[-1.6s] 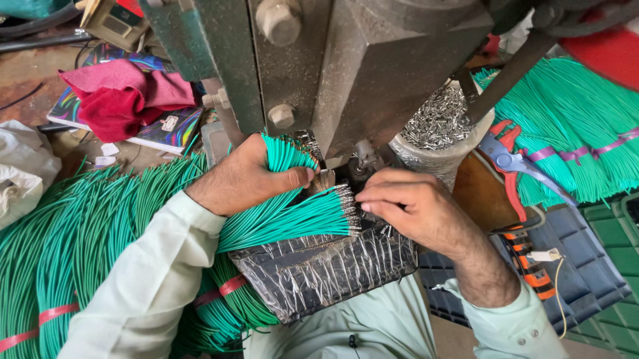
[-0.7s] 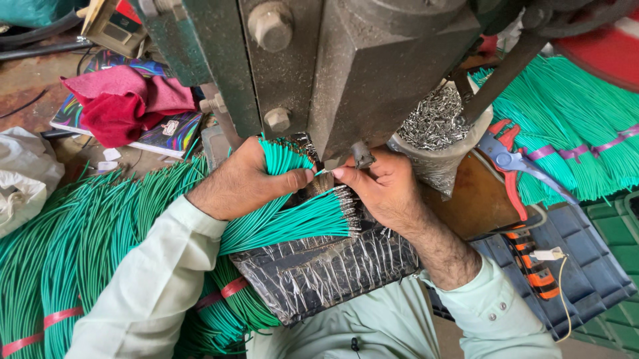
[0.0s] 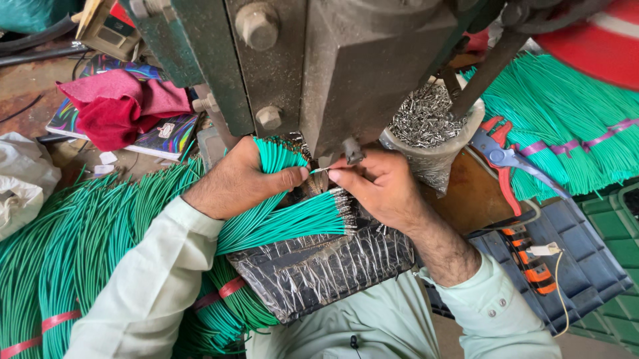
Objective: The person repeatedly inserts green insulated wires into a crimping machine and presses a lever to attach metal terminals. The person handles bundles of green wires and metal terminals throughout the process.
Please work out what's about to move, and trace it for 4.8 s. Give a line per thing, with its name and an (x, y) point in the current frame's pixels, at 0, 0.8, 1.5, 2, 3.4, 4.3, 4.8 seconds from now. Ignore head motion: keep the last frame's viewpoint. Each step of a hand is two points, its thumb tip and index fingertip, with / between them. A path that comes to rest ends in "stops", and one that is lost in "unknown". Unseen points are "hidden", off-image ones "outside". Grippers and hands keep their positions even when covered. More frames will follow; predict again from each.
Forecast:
left hand: (303, 177)/(299, 178) (303, 183)/(302, 177) (305, 180)/(302, 181) (306, 186)/(309, 181) (310, 188)/(308, 184) (307, 186)/(307, 182) (307, 189)/(313, 182)
right hand: (335, 175)/(332, 170) (350, 171)/(345, 164) (332, 171)/(335, 172) (383, 224)/(383, 216) (398, 135)/(396, 126) (386, 217)/(371, 206) (393, 188)/(381, 181)

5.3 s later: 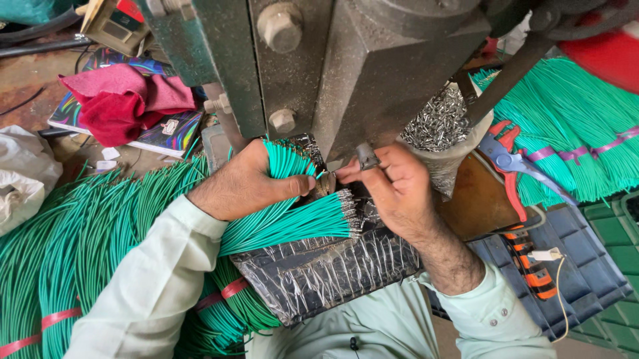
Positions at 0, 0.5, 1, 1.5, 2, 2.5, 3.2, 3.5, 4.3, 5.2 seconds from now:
right hand: (364, 166)/(359, 161) (342, 174)/(347, 177) (360, 191)/(354, 181) (385, 177)/(377, 168) (342, 173)/(347, 174) (343, 180)/(340, 174) (378, 182)/(375, 175) (347, 175)/(347, 172) (396, 211)/(391, 197) (384, 205)/(384, 196)

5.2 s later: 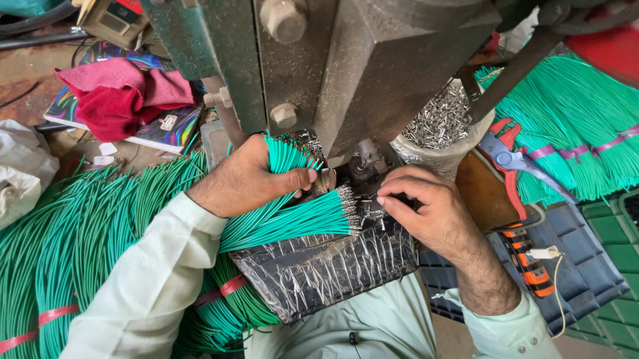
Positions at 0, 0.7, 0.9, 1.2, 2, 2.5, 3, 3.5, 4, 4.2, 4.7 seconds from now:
right hand: (385, 203)/(385, 194) (341, 171)/(346, 171) (343, 168)/(342, 168) (357, 187)/(351, 178) (348, 168)/(346, 164) (339, 171)/(342, 172) (372, 204)/(370, 199) (356, 170)/(352, 160) (344, 166)/(342, 168) (349, 184)/(342, 174) (384, 184)/(379, 173)

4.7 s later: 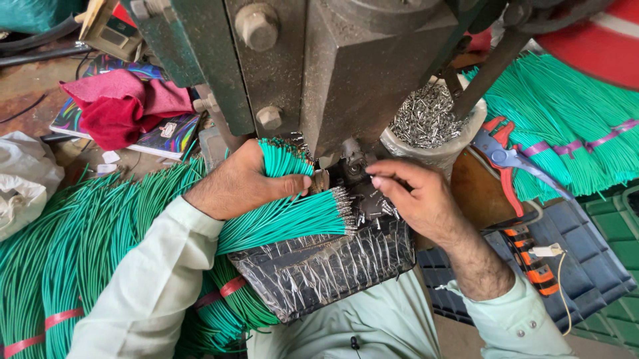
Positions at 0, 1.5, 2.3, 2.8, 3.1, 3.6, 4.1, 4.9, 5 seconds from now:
right hand: (378, 183)/(373, 173) (380, 197)/(374, 191) (334, 172)/(338, 174) (364, 187)/(358, 180) (372, 201)/(372, 195) (344, 171)/(341, 167) (333, 173)/(332, 170) (368, 173)/(364, 167) (357, 170)/(348, 168)

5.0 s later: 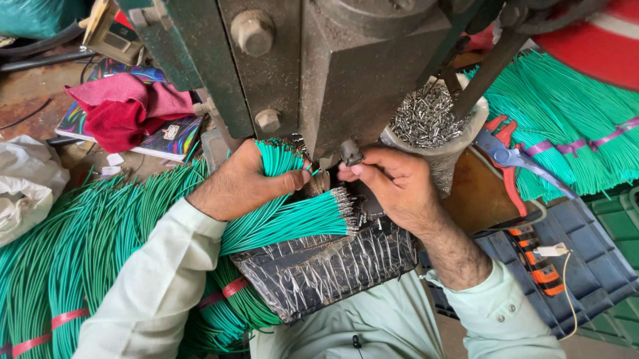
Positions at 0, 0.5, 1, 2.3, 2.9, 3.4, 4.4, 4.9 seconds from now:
left hand: (305, 178)/(306, 172) (307, 177)/(306, 173) (309, 181)/(307, 178) (308, 178)/(307, 172) (308, 184)/(305, 186) (303, 180)/(303, 182) (306, 187)/(308, 186) (302, 182)/(299, 188)
right hand: (358, 170)/(349, 168) (335, 172)/(338, 172) (391, 212)/(385, 199) (336, 174)/(336, 172) (376, 201)/(374, 195) (345, 171)/(344, 165) (377, 204)/(376, 197) (343, 172)/(343, 167)

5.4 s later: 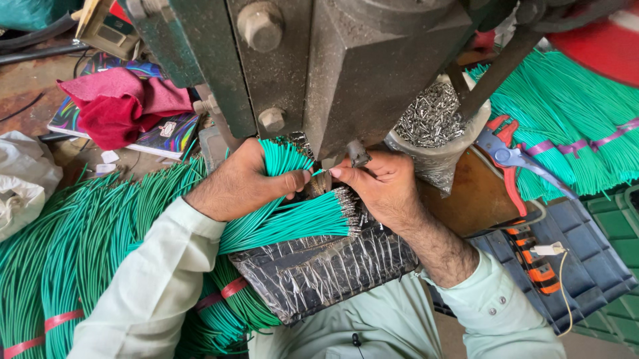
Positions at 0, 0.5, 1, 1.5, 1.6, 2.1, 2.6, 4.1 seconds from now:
left hand: (306, 180)/(299, 187) (307, 186)/(308, 180) (310, 188)/(313, 183) (307, 179)/(302, 185) (306, 178)/(304, 181) (308, 178)/(305, 180) (305, 178)/(299, 187) (306, 180)/(307, 175)
right hand: (340, 172)/(341, 172) (346, 185)/(340, 176) (372, 196)/(371, 187) (337, 172)/(343, 174) (337, 171)/(344, 175) (394, 200)/(391, 188) (363, 172)/(358, 168) (364, 179)/(357, 171)

